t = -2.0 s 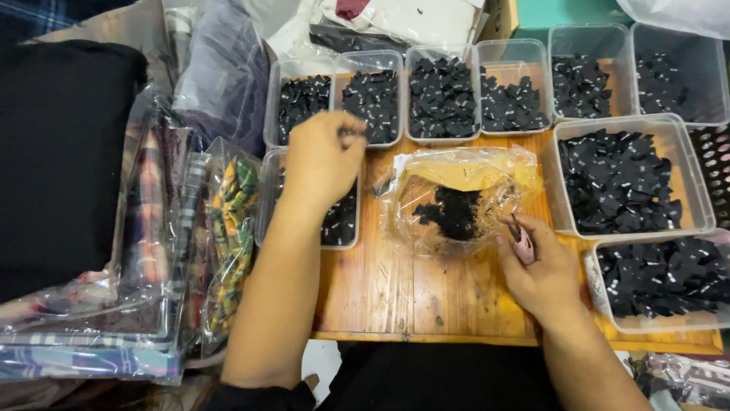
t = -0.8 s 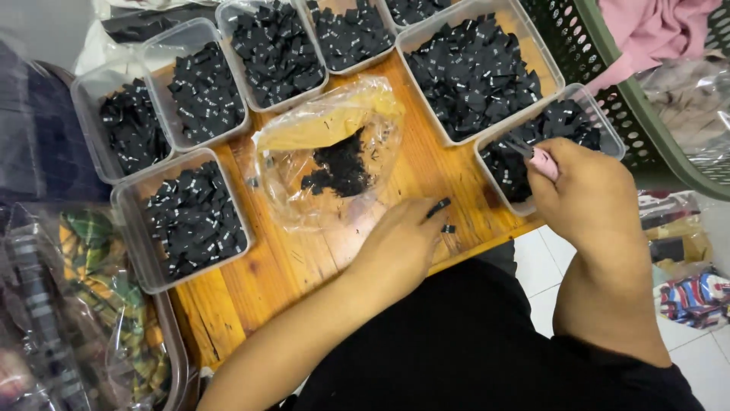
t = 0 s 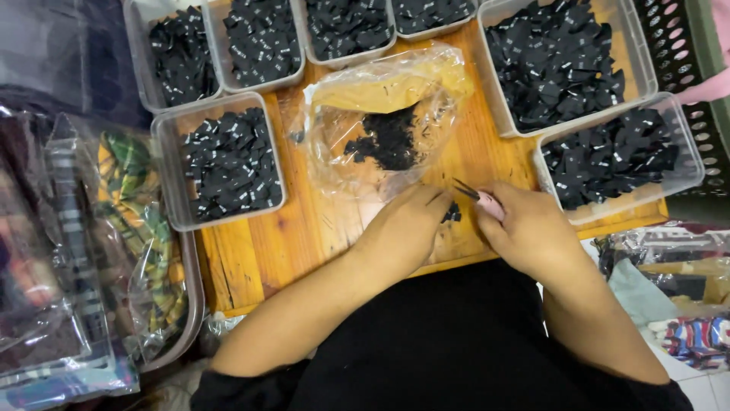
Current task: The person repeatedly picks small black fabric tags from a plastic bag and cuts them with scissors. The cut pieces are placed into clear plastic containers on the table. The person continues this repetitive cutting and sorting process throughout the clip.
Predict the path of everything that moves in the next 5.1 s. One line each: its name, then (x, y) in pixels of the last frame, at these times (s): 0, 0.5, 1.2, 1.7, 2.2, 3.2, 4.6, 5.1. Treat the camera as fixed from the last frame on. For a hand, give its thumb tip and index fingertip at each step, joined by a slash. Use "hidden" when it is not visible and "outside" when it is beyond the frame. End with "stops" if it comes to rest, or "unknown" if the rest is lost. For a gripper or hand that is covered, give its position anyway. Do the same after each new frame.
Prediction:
pink thread snips: (485, 202) (488, 193) (490, 191) (500, 185) (496, 173) (427, 158) (418, 162) (413, 161)
small black fabric tag: hidden hidden hidden (444, 199) (434, 181) (375, 140) (376, 143) (379, 146)
left hand: (439, 218)/(451, 200) (443, 215)/(451, 190) (448, 223)/(445, 216) (451, 211)/(448, 196) (446, 191)/(424, 156) (364, 142)/(362, 118) (368, 147)/(352, 117) (373, 149)/(356, 120)
right hand: (480, 210)/(480, 196) (470, 198)/(474, 184) (471, 198)/(472, 186) (469, 194)/(469, 182) (451, 179)/(450, 168) (412, 163)/(411, 155) (421, 163)/(414, 181) (415, 162)/(412, 178)

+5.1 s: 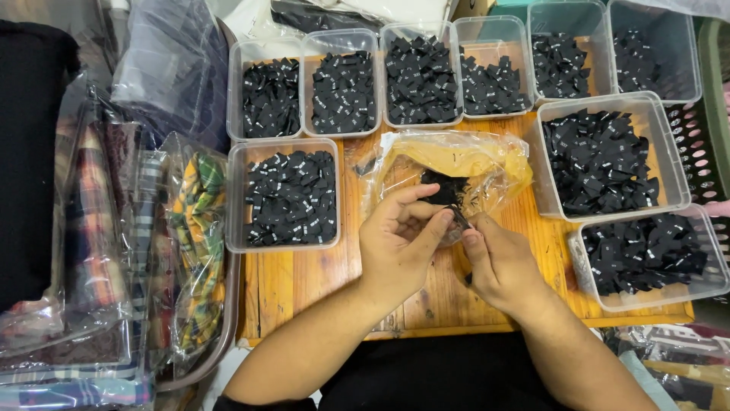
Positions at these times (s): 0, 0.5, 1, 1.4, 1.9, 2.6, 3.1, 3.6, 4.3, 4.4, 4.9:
pink thread snips: (467, 227) (470, 223) (468, 223) (467, 224) (466, 224) (490, 214) (494, 222) (481, 230) (464, 230) stops
small black fabric tag: (454, 212) (452, 208) (455, 212) (454, 213) (455, 215) (438, 212) (436, 205) (450, 212) stops
left hand: (448, 214)/(436, 186) (444, 210)/(436, 187) (447, 214)/(437, 189) (449, 215)/(441, 192) (448, 214)/(438, 196) (445, 212)/(446, 203) (437, 210)/(439, 194) (441, 213)/(435, 196) (444, 218)/(428, 191) (445, 218)/(427, 193) (445, 215)/(425, 197)
right hand: (471, 229)/(461, 241) (474, 227)/(466, 243) (472, 227)/(459, 240) (471, 225)/(462, 244) (472, 227)/(467, 248) (494, 226)/(471, 222) (489, 226)/(474, 221) (486, 233)/(460, 241) (466, 233)/(452, 237) (468, 231)/(453, 237) (468, 227)/(454, 239)

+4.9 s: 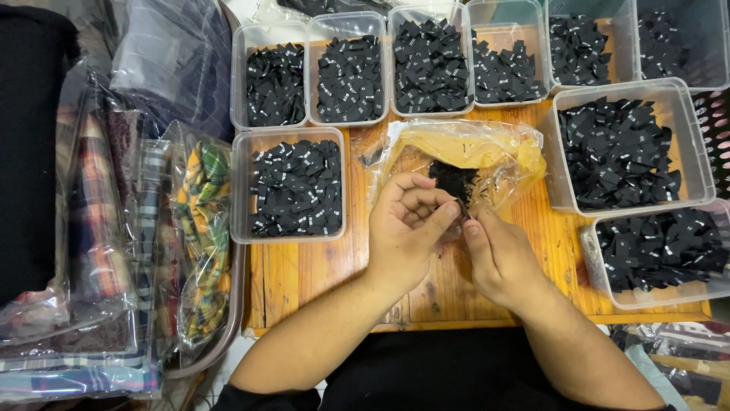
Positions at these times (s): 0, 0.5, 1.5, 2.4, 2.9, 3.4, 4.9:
pink thread snips: (470, 218) (509, 200) (515, 216) (564, 214) (563, 208) (563, 207) (529, 221)
small black fabric tag: (460, 204) (446, 190) (360, 111) hidden hidden hidden hidden
small black fabric tag: hidden hidden hidden (487, 273) (487, 275) (487, 278) (477, 209)
left hand: (453, 208)/(432, 188) (425, 190)/(433, 176) (365, 123)/(368, 108) (474, 299)/(478, 288) (478, 292)/(481, 285) (490, 285)/(497, 264) (471, 213)/(472, 194)
right hand: (476, 220)/(462, 232) (522, 201)/(491, 224) (489, 217)/(485, 207) (554, 204)/(520, 206) (551, 201)/(518, 207) (557, 196)/(522, 195) (488, 218)/(485, 206)

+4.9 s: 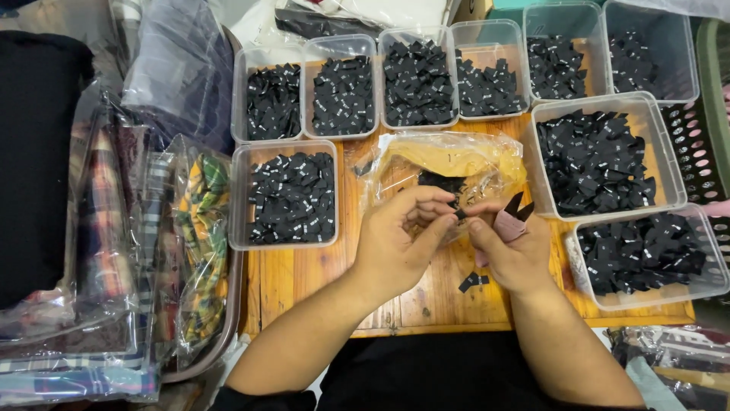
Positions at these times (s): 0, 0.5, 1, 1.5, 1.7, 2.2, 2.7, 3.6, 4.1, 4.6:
pink thread snips: (509, 224) (495, 218) (468, 229) (464, 228) (463, 228) (468, 225) (463, 227) (478, 222) (477, 218) (463, 223)
small black fabric tag: (459, 212) (455, 208) (451, 214) (450, 217) (450, 216) (451, 215) (450, 218) (436, 205) (430, 204) (439, 205)
left hand: (451, 215)/(451, 197) (451, 213)/(456, 205) (446, 213)/(449, 212) (450, 218)/(449, 216) (449, 219)/(448, 217) (446, 218)/(448, 218) (445, 219)/(448, 221) (436, 209)/(437, 195) (426, 205)/(422, 194) (432, 208)/(431, 199)
right hand: (471, 222)/(468, 210) (478, 215)/(463, 204) (474, 231)/(454, 239) (469, 230)/(457, 242) (468, 230)/(456, 240) (477, 225)/(459, 240) (469, 228)/(456, 243) (492, 224)/(468, 248) (490, 221)/(460, 240) (468, 226)/(445, 238)

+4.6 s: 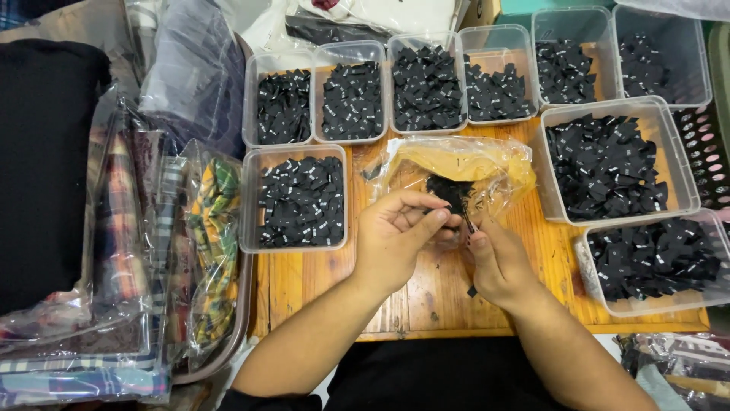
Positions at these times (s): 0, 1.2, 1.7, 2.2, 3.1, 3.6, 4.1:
pink thread snips: (474, 228) (468, 233) (468, 234) (467, 234) (463, 232) (457, 231) (476, 226)
small black fabric tag: (451, 210) (456, 219) (456, 221) (457, 222) (454, 223) (450, 225) (450, 215)
left hand: (443, 213)/(442, 204) (453, 223)/(432, 180) (453, 225)/(433, 188) (451, 226)/(431, 187) (448, 226)/(432, 192) (443, 225)/(427, 200) (442, 218)/(432, 196)
right hand: (480, 231)/(455, 243) (472, 231)/(453, 243) (466, 235)/(456, 242) (462, 232)/(456, 239) (461, 231)/(457, 246) (458, 224)/(461, 255) (489, 224)/(483, 262)

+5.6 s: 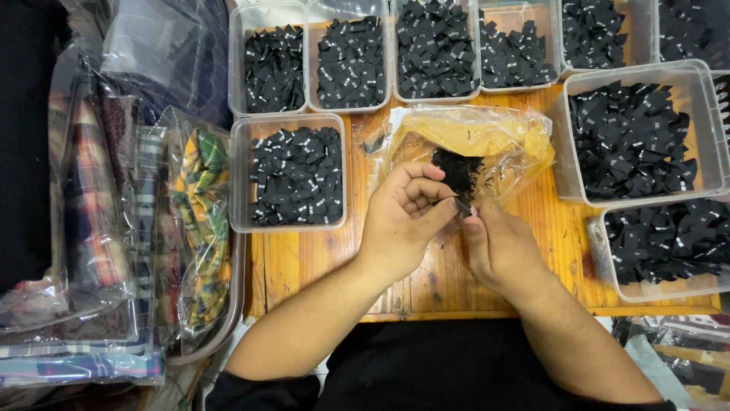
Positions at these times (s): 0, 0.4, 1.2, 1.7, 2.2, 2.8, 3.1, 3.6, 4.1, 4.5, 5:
pink thread snips: (473, 212) (472, 212) (471, 212) (507, 200) (512, 201) (510, 213) (510, 216) (528, 217) (533, 216) (530, 215) (537, 211)
small black fabric tag: (461, 207) (462, 207) (462, 208) (454, 195) (449, 191) (364, 122) (344, 92) hidden hidden hidden hidden
small black fabric tag: hidden hidden hidden hidden hidden (488, 269) (488, 269) (488, 269) (488, 269) (494, 273) (508, 265)
left hand: (456, 203)/(443, 177) (454, 204)/(444, 180) (457, 209)/(446, 180) (444, 199)/(446, 178) (441, 198)/(444, 175) (358, 133)/(352, 113) (337, 106)/(335, 90) (339, 100)/(339, 80) (486, 275)/(483, 265) (491, 277)/(491, 267) (508, 268)/(507, 263)
right hand: (471, 214)/(468, 220) (470, 217)/(467, 220) (467, 217)/(465, 222) (507, 185)/(493, 215) (509, 203)/(494, 216) (503, 225)/(488, 220) (505, 229)/(488, 222) (520, 229)/(502, 218) (539, 221)/(531, 193) (540, 218)/(519, 194) (560, 208)/(510, 193)

